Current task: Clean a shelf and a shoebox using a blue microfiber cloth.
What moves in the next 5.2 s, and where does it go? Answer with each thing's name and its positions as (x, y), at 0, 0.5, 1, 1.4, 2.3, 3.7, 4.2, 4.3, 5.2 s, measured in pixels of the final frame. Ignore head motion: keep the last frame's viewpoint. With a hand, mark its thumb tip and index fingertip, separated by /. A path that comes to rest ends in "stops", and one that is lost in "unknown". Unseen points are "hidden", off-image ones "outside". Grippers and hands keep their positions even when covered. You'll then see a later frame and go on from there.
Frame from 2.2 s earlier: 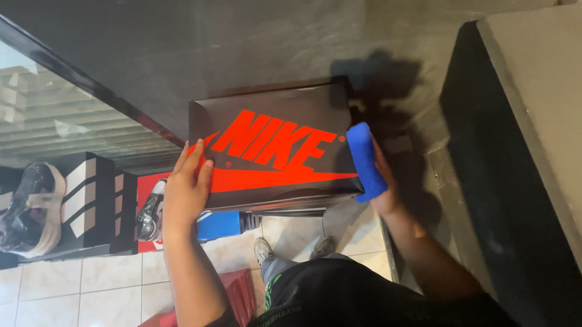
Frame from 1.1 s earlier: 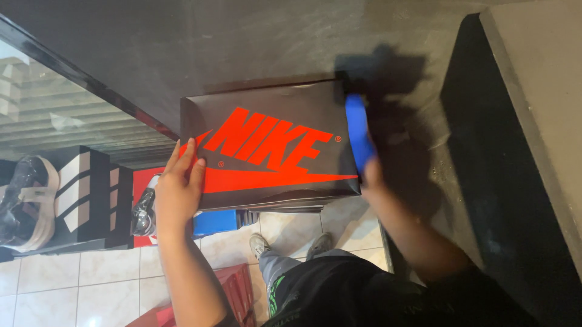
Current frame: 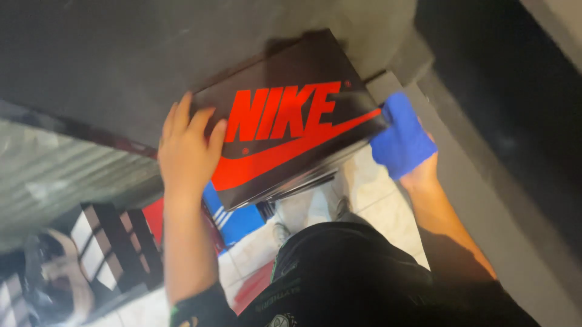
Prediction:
blue microfiber cloth: (402, 138) (294, 170) (366, 138) (356, 137) (360, 136) (415, 122) (371, 58) (373, 62) (386, 108)
black shoebox with red Nike logo: (284, 120) (284, 120) (284, 120) (284, 120) (284, 120) (316, 118) (317, 126) (316, 123) (306, 155)
left hand: (223, 125)/(215, 111) (243, 67)/(237, 51) (254, 69)/(247, 48) (256, 67)/(249, 47) (248, 77)/(240, 61) (269, 111)/(263, 91) (271, 114)/(268, 96) (265, 107)/(263, 93) (242, 222)/(216, 197)
right hand: (381, 128)/(384, 110) (293, 177)/(325, 160) (357, 149)/(380, 140) (346, 148)/(383, 126) (358, 137)/(381, 134) (407, 119)/(393, 100) (351, 43)/(341, 58) (354, 41)/(348, 58) (387, 95)/(374, 79)

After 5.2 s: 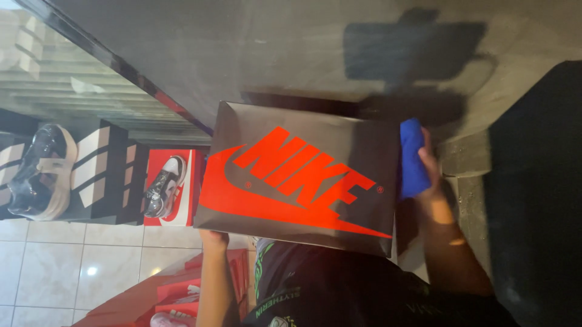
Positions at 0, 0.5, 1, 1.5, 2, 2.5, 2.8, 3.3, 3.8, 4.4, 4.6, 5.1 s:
blue microfiber cloth: (413, 158) (402, 127) (411, 134) (313, 107) (326, 103) (406, 108) (300, 97) (412, 114) (301, 94) (288, 95) (284, 95) (323, 144)
black shoebox with red Nike logo: (302, 177) (307, 180) (318, 178) (331, 172) (329, 168) (323, 164) (331, 168) (327, 168) (329, 165) (326, 168) (326, 171) (348, 179)
left hand: (214, 211)/(202, 172) (218, 218)/(206, 184) (250, 235)/(239, 185) (279, 231)/(266, 195) (278, 225)/(266, 190) (276, 219)/(259, 184) (278, 223)/(266, 186) (276, 222)/(261, 187) (280, 223)/(266, 186) (280, 222)/(264, 186) (280, 222)/(266, 184) (262, 237)/(271, 185)
right hand: (420, 146)/(417, 122) (393, 122)/(370, 113) (397, 110)/(395, 134) (293, 91)/(308, 107) (295, 89)/(289, 95) (367, 95)/(379, 103) (285, 86)/(276, 91) (376, 97)/(378, 104) (277, 79)/(281, 96) (265, 83)/(276, 101) (271, 89)/(277, 90) (314, 175)/(305, 139)

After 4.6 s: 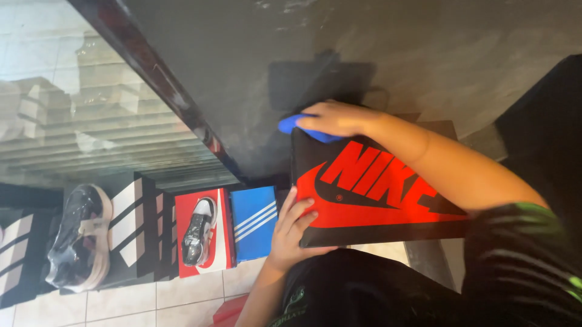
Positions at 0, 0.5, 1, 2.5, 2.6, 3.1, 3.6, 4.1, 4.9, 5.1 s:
blue microfiber cloth: (311, 130) (360, 164) (354, 178) (329, 148) (322, 190) (349, 165) (359, 193) (326, 159) (324, 153) (331, 231)
black shoebox with red Nike logo: (380, 183) (416, 183) stops
left hand: (336, 248)/(315, 212) (325, 265)/(320, 212) (322, 256)/(295, 193) (336, 238)/(312, 190) (334, 238)/(319, 200) (336, 249)/(319, 190) (367, 231)/(375, 191) (322, 199)/(309, 148) (328, 180)/(313, 146) (330, 254)/(318, 211)
right hand: (300, 127)/(302, 128) (357, 195)/(342, 163) (353, 208)/(334, 174) (320, 179)/(305, 147) (319, 222)/(296, 191) (340, 188)/(331, 152) (396, 165)/(394, 130) (402, 167)/(408, 127) (403, 160)/(409, 121) (404, 160)/(411, 122)

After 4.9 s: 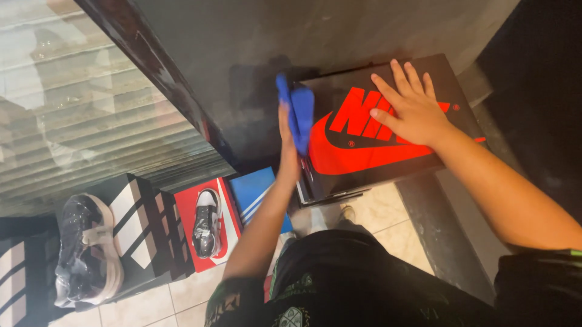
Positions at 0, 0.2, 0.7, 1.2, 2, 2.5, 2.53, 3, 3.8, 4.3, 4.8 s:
blue microfiber cloth: (297, 114) (313, 190) (295, 135) (294, 113) (297, 182) (352, 170) (344, 169) (401, 166) (392, 171) (425, 168) (281, 148)
left hand: (304, 141)/(286, 110) (312, 209)/(299, 174) (296, 166)/(286, 127) (289, 128)/(283, 104) (319, 202)/(283, 191) (370, 184)/(366, 175) (364, 180)/(358, 173) (412, 179)/(423, 176) (401, 181)/(403, 177) (448, 184)/(448, 177) (296, 162)/(271, 142)
right hand: (372, 110)/(374, 75) (372, 110)/(376, 75) (370, 112)/(374, 76) (373, 111)/(376, 76) (418, 131)/(404, 97) (414, 128)/(405, 94) (414, 128)/(405, 94) (412, 123)/(406, 89) (408, 125)/(398, 93) (409, 125)/(400, 93) (408, 133)/(395, 100)

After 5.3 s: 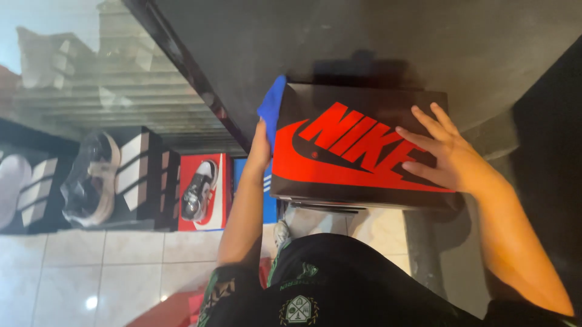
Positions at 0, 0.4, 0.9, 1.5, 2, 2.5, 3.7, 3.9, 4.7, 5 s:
blue microfiber cloth: (272, 111) (269, 180) (270, 126) (312, 152) (312, 153) (295, 118) (365, 95) (315, 133) (309, 97) (400, 114)
black shoebox with red Nike logo: (364, 144) (364, 144) (364, 144) (364, 144) (364, 144) (364, 144) (364, 144) (364, 144) (330, 149) (329, 149)
left hand: (265, 135)/(269, 111) (264, 154)/(265, 138) (263, 140)/(265, 120) (325, 178)/(331, 151) (268, 187)/(274, 181) (266, 193)/(265, 183) (260, 181)/(253, 176) (257, 173)/(250, 175) (250, 178)/(264, 157) (247, 183)/(261, 162)
right hand: (409, 168)/(399, 134) (408, 168)/(398, 136) (406, 172)/(398, 144) (404, 168)/(398, 138) (312, 180)/(301, 149) (299, 148)/(287, 120) (351, 135)/(346, 102) (320, 170)/(304, 139) (281, 89)/(284, 93) (363, 115)/(370, 116)

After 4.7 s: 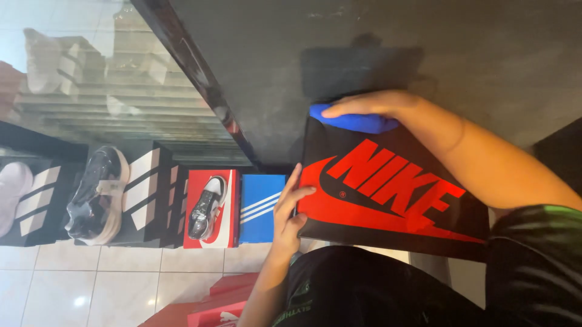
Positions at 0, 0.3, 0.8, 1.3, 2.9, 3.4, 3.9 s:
blue microfiber cloth: (355, 119) (458, 133) (355, 116) (469, 103) (382, 190) (437, 188) (487, 183)
black shoebox with red Nike logo: (393, 187) (392, 186) (394, 177) (388, 162) (428, 126) stops
left hand: (305, 214)/(315, 189) (301, 218)/(313, 193) (307, 218)/(315, 191) (301, 207)/(305, 185) (400, 144)/(408, 125) (394, 153)/(400, 134) (392, 158)/(398, 139)
right hand: (327, 114)/(326, 114) (417, 137)/(419, 131) (329, 120)/(328, 119) (462, 91)/(453, 97) (350, 206)/(353, 194) (393, 186)/(448, 183) (467, 188)/(515, 178)

